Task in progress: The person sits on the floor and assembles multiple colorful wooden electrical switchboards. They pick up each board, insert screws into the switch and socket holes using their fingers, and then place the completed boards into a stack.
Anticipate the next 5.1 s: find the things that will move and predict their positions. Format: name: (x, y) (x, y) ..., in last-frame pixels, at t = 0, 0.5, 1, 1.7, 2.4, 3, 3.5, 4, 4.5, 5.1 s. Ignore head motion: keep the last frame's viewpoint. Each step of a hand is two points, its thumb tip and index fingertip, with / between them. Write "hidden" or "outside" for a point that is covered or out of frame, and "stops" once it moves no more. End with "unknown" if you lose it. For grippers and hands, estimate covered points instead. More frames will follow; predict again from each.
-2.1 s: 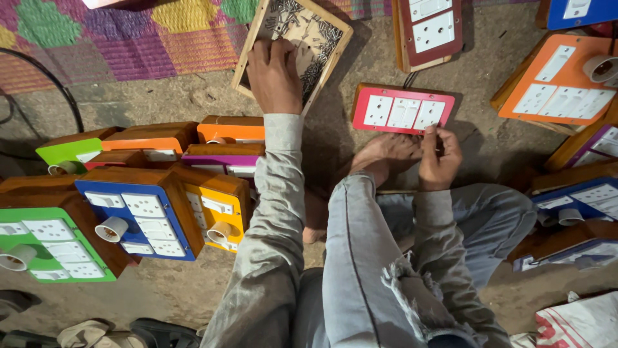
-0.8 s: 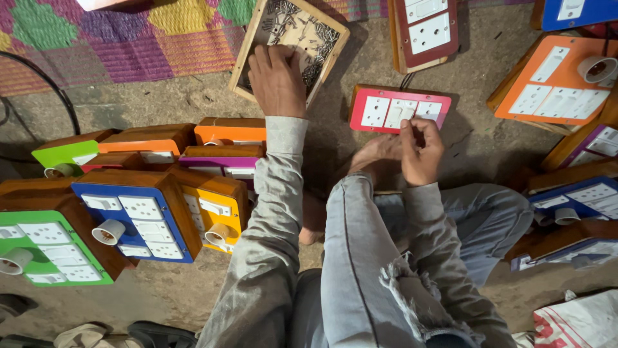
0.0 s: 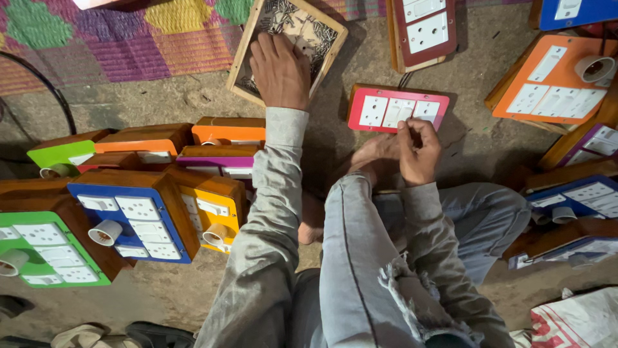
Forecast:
left hand: (293, 47)/(285, 47) (363, 117)/(361, 106) (377, 151)/(382, 139) (369, 148)/(358, 140) (359, 130)/(358, 86) (356, 128)/(357, 84) (355, 128)/(358, 83) stops
right hand: (402, 126)/(405, 129) (399, 134)/(390, 130) (392, 152)/(385, 149) (379, 147)/(373, 145) (368, 129)/(373, 129) (370, 127)/(376, 130) (370, 128)/(378, 129) (371, 127)/(377, 126) stops

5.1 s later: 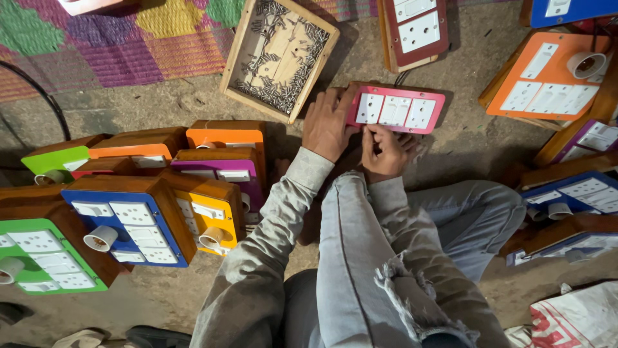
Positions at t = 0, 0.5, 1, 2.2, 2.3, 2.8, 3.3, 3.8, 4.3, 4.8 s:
right hand: (364, 129)/(371, 126) (366, 126)/(365, 130) (365, 128)/(372, 127) (378, 133)/(404, 113) (377, 130)/(401, 106) (376, 133)/(402, 112) (375, 139)/(392, 117) (375, 134)/(393, 111) (379, 136)/(391, 120) (378, 135)/(395, 112)

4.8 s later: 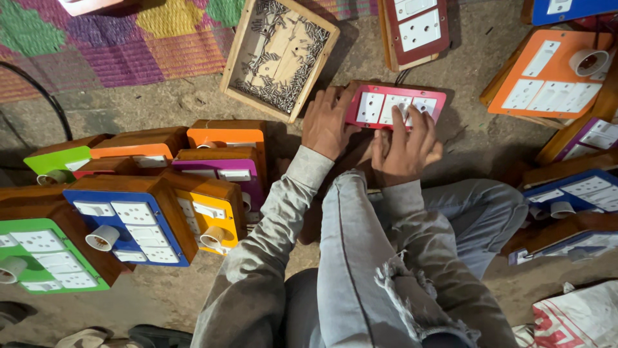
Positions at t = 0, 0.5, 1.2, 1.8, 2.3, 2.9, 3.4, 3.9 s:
pink-red switchboard: (396, 107) (396, 108) (381, 114) (243, 244) (181, 250) (183, 237) (185, 245) (185, 245)
maroon switchboard: (415, 18) (415, 18) (415, 18) (415, 18) (415, 18) (415, 18) (415, 18) (389, 47)
left hand: (355, 129)/(355, 81) (356, 129)/(356, 80) (366, 118)/(368, 92) (236, 273)/(177, 241) (203, 281)/(144, 276) (213, 254)/(129, 263) (334, 189)/(310, 161) (349, 111)/(319, 74)
right hand: (378, 135)/(396, 112) (379, 137)/(394, 119) (399, 146)/(420, 131) (405, 161)/(426, 149) (396, 162)/(415, 149) (403, 160)/(419, 153) (381, 80)/(434, 39) (382, 94)/(428, 45)

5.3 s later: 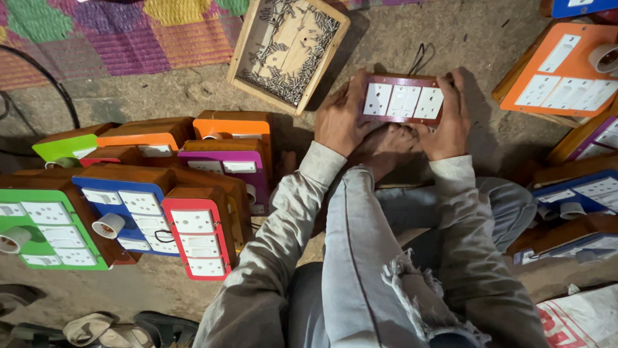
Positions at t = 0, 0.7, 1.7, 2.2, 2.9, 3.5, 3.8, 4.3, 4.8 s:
left hand: (381, 121)/(358, 66) (380, 120)/(361, 75) (360, 108)/(357, 80) (359, 107)/(357, 84) (361, 116)/(358, 84) (363, 119)/(362, 72) (359, 122)/(362, 73) stops
right hand: (407, 122)/(439, 78) (412, 122)/(436, 80) (321, 85)/(322, 68) (286, 54)/(283, 52) (327, 68)/(330, 60) (384, 80)/(386, 79) (378, 82)/(383, 78) (377, 72)/(374, 74) (387, 74)/(379, 79)

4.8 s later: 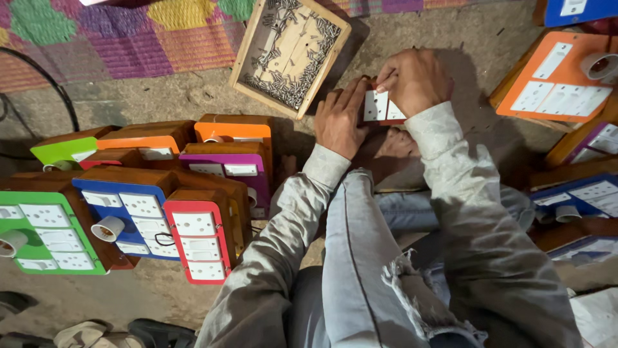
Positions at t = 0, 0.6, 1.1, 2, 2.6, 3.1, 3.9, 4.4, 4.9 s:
maroon switchboard: (398, 103) (396, 103) (403, 100) (402, 100) (403, 99) (404, 100) (405, 100) (410, 101) (409, 102)
left hand: (362, 127)/(365, 77) (363, 125)/(364, 76) (361, 125)/(364, 77) (362, 125)/(364, 77) (361, 128)/(364, 78) (368, 118)/(363, 83) (388, 120)/(385, 82) (421, 127)/(430, 77) (418, 125)/(430, 76)
right hand: (391, 78)/(383, 83) (383, 85)/(381, 83) (379, 84)/(385, 83) (377, 86)/(378, 83) (374, 81)/(386, 85) (284, 68)/(303, 54) (333, 64)/(342, 67) (459, 94)/(461, 90) (435, 87)/(442, 80)

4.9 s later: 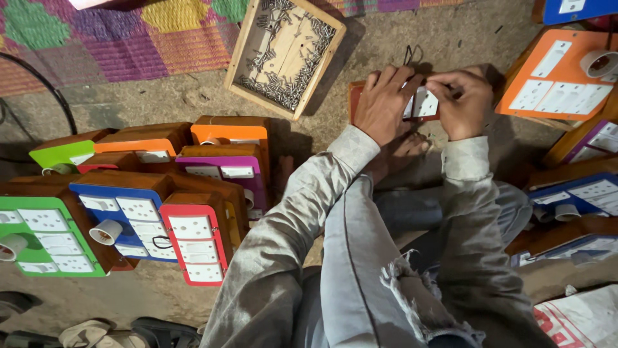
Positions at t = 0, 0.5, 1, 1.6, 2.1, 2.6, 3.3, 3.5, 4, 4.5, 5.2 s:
left hand: (410, 124)/(420, 74) (411, 120)/(419, 74) (407, 118)/(418, 73) (398, 115)/(416, 76) (392, 115)/(414, 73) (377, 95)/(376, 60) (391, 100)/(390, 64) (395, 106)/(397, 67) (356, 132)/(350, 79) (357, 131)/(354, 83) (379, 140)/(347, 86)
right hand: (427, 85)/(433, 78) (432, 78)/(431, 75) (431, 85)/(429, 81) (424, 80)/(431, 83) (424, 77)/(429, 89) (360, 74)/(370, 71) (303, 60)/(305, 65) (298, 52)/(305, 51) (398, 119)/(402, 112) (386, 133)/(385, 127) (437, 121)/(436, 120)

